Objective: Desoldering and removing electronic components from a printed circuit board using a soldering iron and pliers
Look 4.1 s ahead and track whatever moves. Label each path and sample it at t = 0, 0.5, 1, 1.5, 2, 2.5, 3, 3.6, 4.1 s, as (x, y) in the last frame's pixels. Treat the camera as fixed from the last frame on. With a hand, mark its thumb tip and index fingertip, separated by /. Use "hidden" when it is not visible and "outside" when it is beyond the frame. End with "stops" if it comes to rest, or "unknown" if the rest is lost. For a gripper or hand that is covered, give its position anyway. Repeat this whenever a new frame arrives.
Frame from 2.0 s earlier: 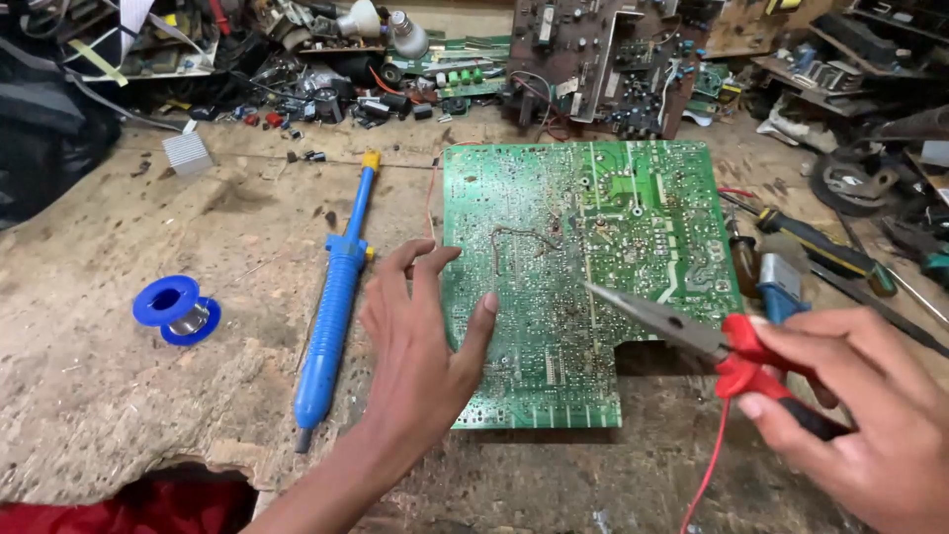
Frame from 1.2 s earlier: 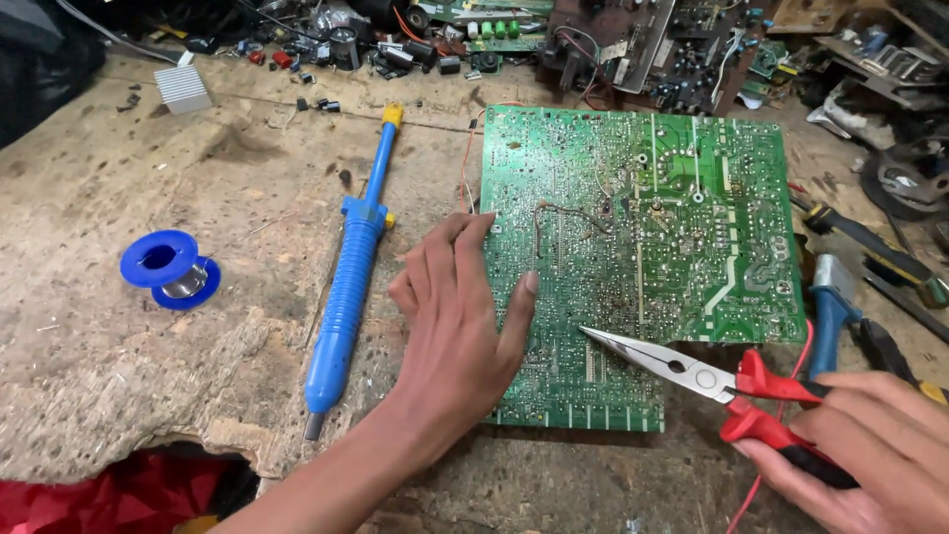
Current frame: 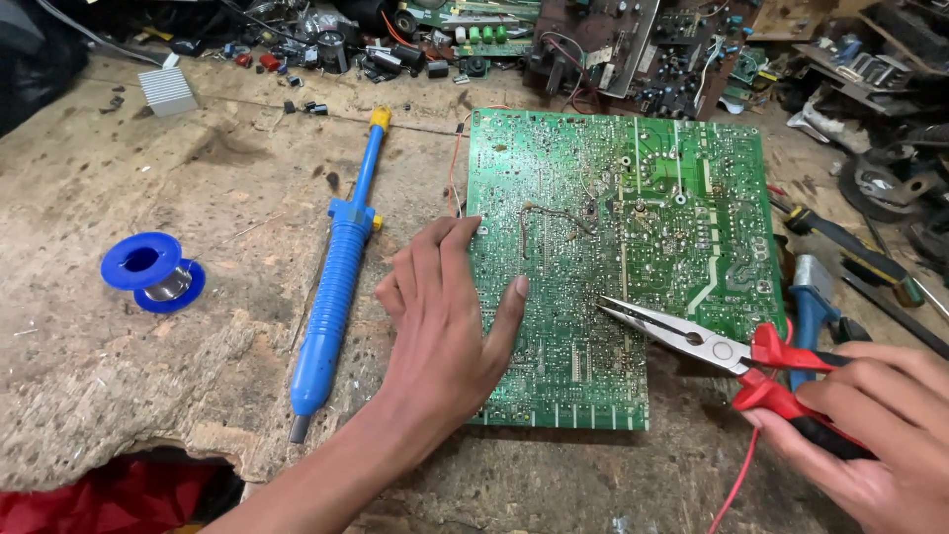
red-handled needle-nose pliers: (737, 357) (734, 365) (704, 370) (880, 306) outside outside outside outside hidden
blue-handled brush: (810, 304) (810, 304) (810, 304) (810, 304) (810, 304) (907, 305) (929, 331) (853, 311) (853, 311)
dark flat metal file: (893, 309) (893, 309) (893, 309) (893, 309) (893, 309) (893, 309) (893, 309) outside (946, 265)
left hand: (518, 281)/(476, 225) (519, 283)/(476, 225) (518, 280)/(477, 225) (519, 285)/(478, 226) (537, 284)/(490, 217) (533, 281)/(489, 224) (538, 284)/(485, 224) (545, 287)/(496, 220) (538, 281)/(489, 223)
right hand: (741, 410)/(795, 407) (742, 421)/(794, 418) (720, 421)/(765, 420) (885, 352)/(945, 356) outside (899, 345)/(895, 303) outside outside (898, 291)/(875, 236)

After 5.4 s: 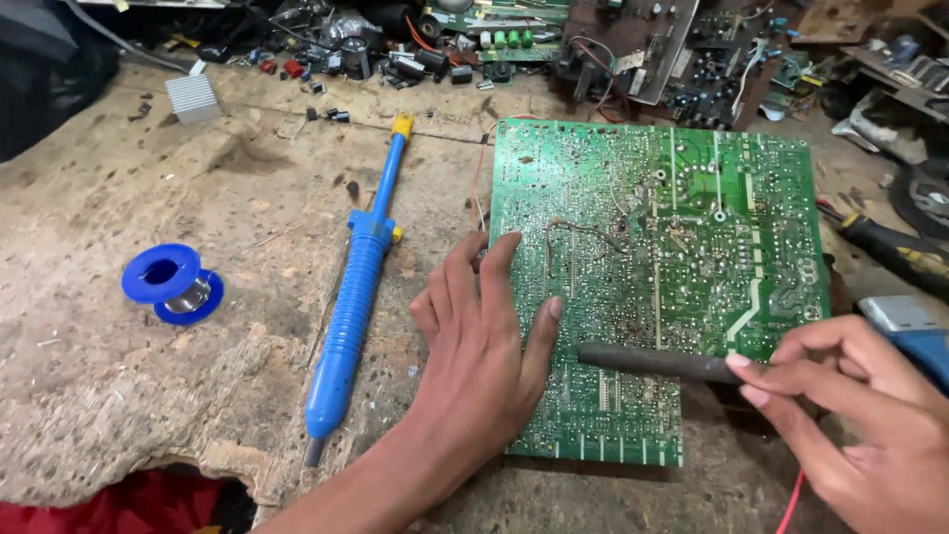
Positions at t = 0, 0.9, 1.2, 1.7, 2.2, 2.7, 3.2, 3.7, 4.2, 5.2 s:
large green circuit board: (652, 274) (655, 280) (652, 280) (656, 285) (660, 287) (661, 287) (658, 287) (669, 284) (668, 277) (654, 284)
dark flat metal file: (690, 366) (693, 365) (685, 360) (699, 361) (700, 363) (698, 373) (699, 373) (697, 369) (711, 378) (702, 368)
left hand: (553, 300)/(520, 246) (551, 305)/(518, 248) (552, 302)/(516, 245) (556, 306)/(518, 245) (560, 307)/(517, 244) (557, 309)/(517, 245) (555, 309)/(515, 245) (561, 308)/(515, 244) (575, 316)/(518, 247) (562, 335)/(514, 251)
right hand: (748, 388)/(736, 355) (758, 384)/(749, 361) (750, 385)/(745, 363) (760, 383)/(766, 368) (765, 389)/(759, 365) (768, 403)/(759, 376) (769, 400)/(759, 375) (776, 384)/(761, 352) (795, 410)/(768, 383) (770, 393)/(758, 372)

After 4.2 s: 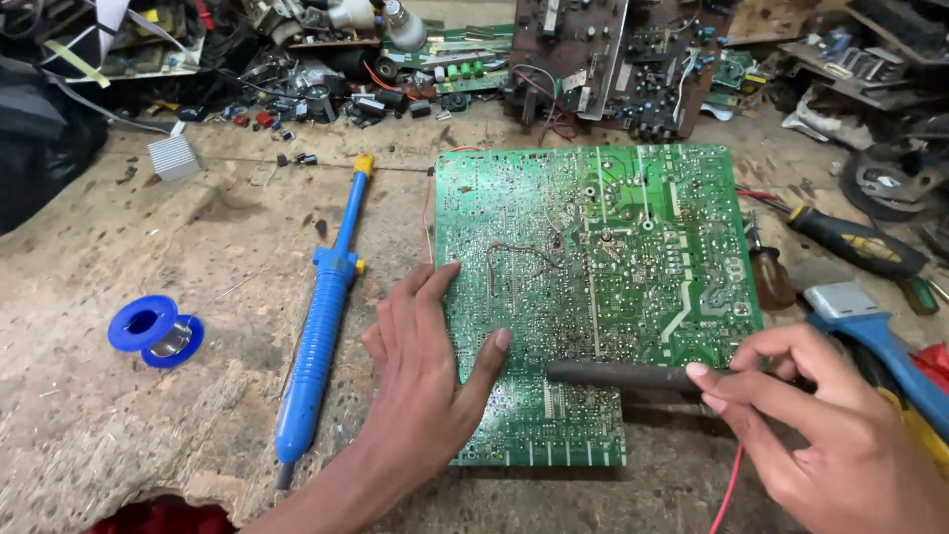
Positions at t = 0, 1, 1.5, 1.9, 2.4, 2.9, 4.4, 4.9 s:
large green circuit board: (589, 289) (572, 297) (573, 297) (572, 294) (573, 299) (570, 296) (572, 300) (576, 302)
dark flat metal file: (652, 378) (599, 383) (608, 381) (610, 382) (597, 381) (596, 377) (605, 397) (620, 406)
left hand: (502, 332)/(459, 272) (496, 351)/(451, 277) (501, 355)/(456, 278) (498, 353)/(458, 278) (499, 352)/(462, 281) (497, 353)/(460, 282) stops
right hand: (721, 403)/(695, 379) (692, 389)/(680, 370) (703, 384)/(691, 364) (706, 399)/(685, 363) (695, 401)/(675, 364) (687, 389)/(685, 378) (705, 417)/(676, 368) (716, 423)/(690, 380)

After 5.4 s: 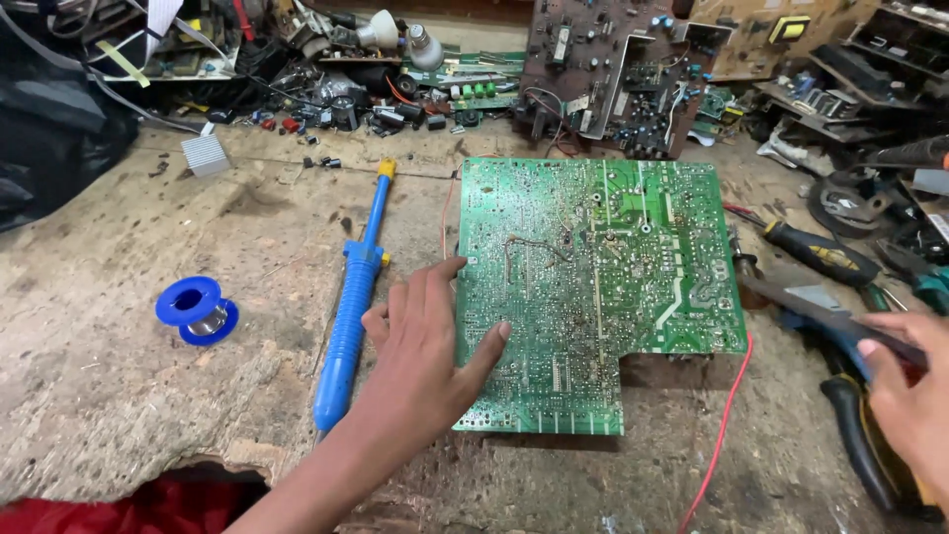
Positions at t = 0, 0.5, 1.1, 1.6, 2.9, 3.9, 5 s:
large green circuit board: (593, 285) (592, 283) (586, 282) (586, 284) (454, 269) (421, 263) (682, 320)
dark flat metal file: (838, 322) (888, 366) stops
left hand: (507, 327)/(466, 269) (509, 331)/(465, 272) (486, 341)/(456, 338) (498, 355)/(466, 285) (498, 348)/(455, 206) (426, 334)/(409, 248) (654, 464)/(634, 283)
right hand: (868, 342)/(866, 321) (652, 386)/(630, 322) (678, 366)/(715, 250) (725, 309)/(718, 338) (371, 207)/(473, 132) (571, 359)/(566, 288) (866, 343)/(805, 326)

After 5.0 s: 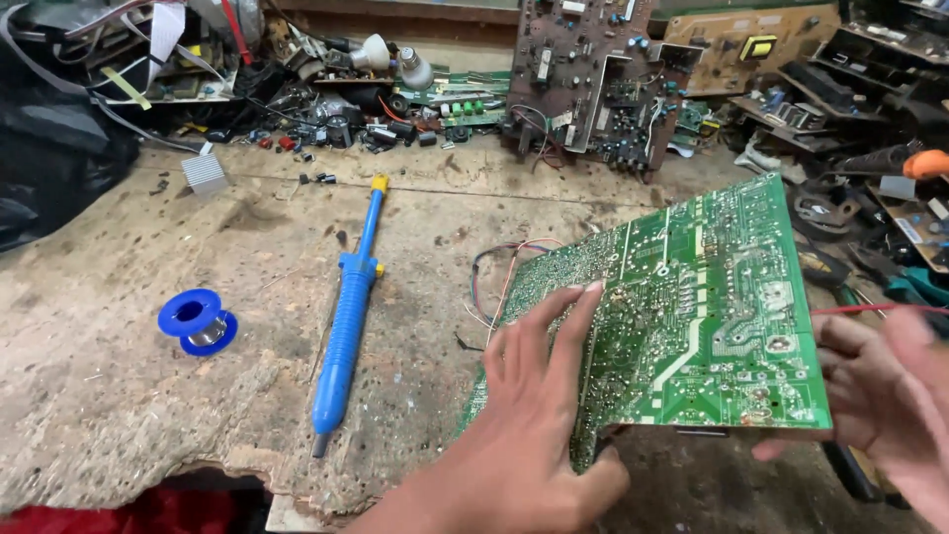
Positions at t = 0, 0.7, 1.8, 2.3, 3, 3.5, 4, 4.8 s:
large green circuit board: (652, 326) (652, 372) (555, 274) (539, 315) (513, 297) (517, 278) (510, 290) (527, 307)
small green circuit board: hidden hidden hidden hidden hidden (658, 350) (671, 282) (669, 283)
left hand: (619, 457)/(604, 292) (518, 369)/(464, 374) (399, 269)/(386, 271) (439, 306)/(398, 310) (570, 421)/(494, 285) (497, 363)/(480, 285) (496, 390)/(494, 295) (468, 347)/(387, 271)
right hand: (821, 346)/(771, 332) (831, 340)/(780, 326) (752, 290)/(677, 271) (691, 351)/(662, 331) (692, 298)/(662, 284) (613, 372)/(635, 303) (675, 295)/(684, 261) (675, 310)/(688, 263)

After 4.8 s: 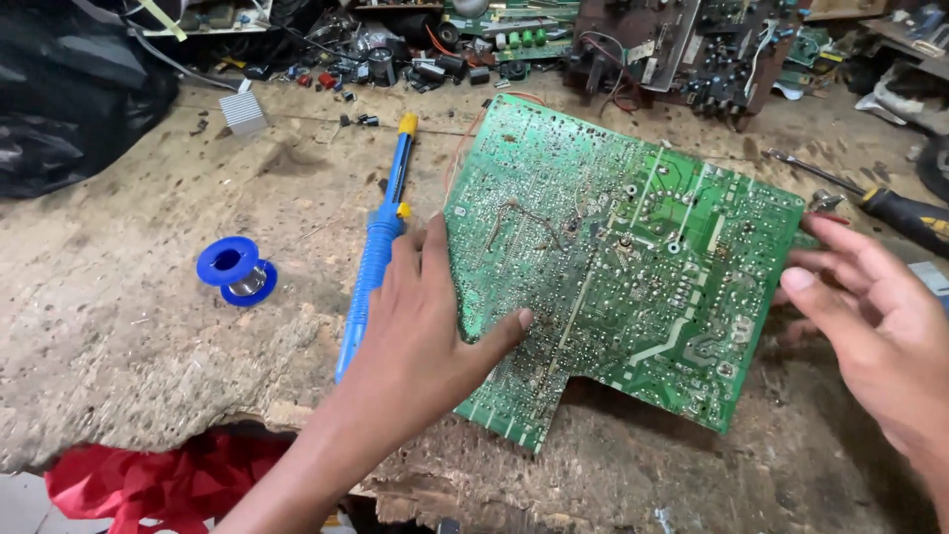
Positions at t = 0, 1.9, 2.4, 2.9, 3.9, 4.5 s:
large green circuit board: (601, 267) (598, 242) (634, 214) (746, 171) (706, 133) (703, 154)
small green circuit board: (801, 245) (796, 319) stops
left hand: (531, 311)/(438, 220) (481, 238)/(473, 242) (551, 195)/(531, 235) (855, 54)/(913, 29) outside outside

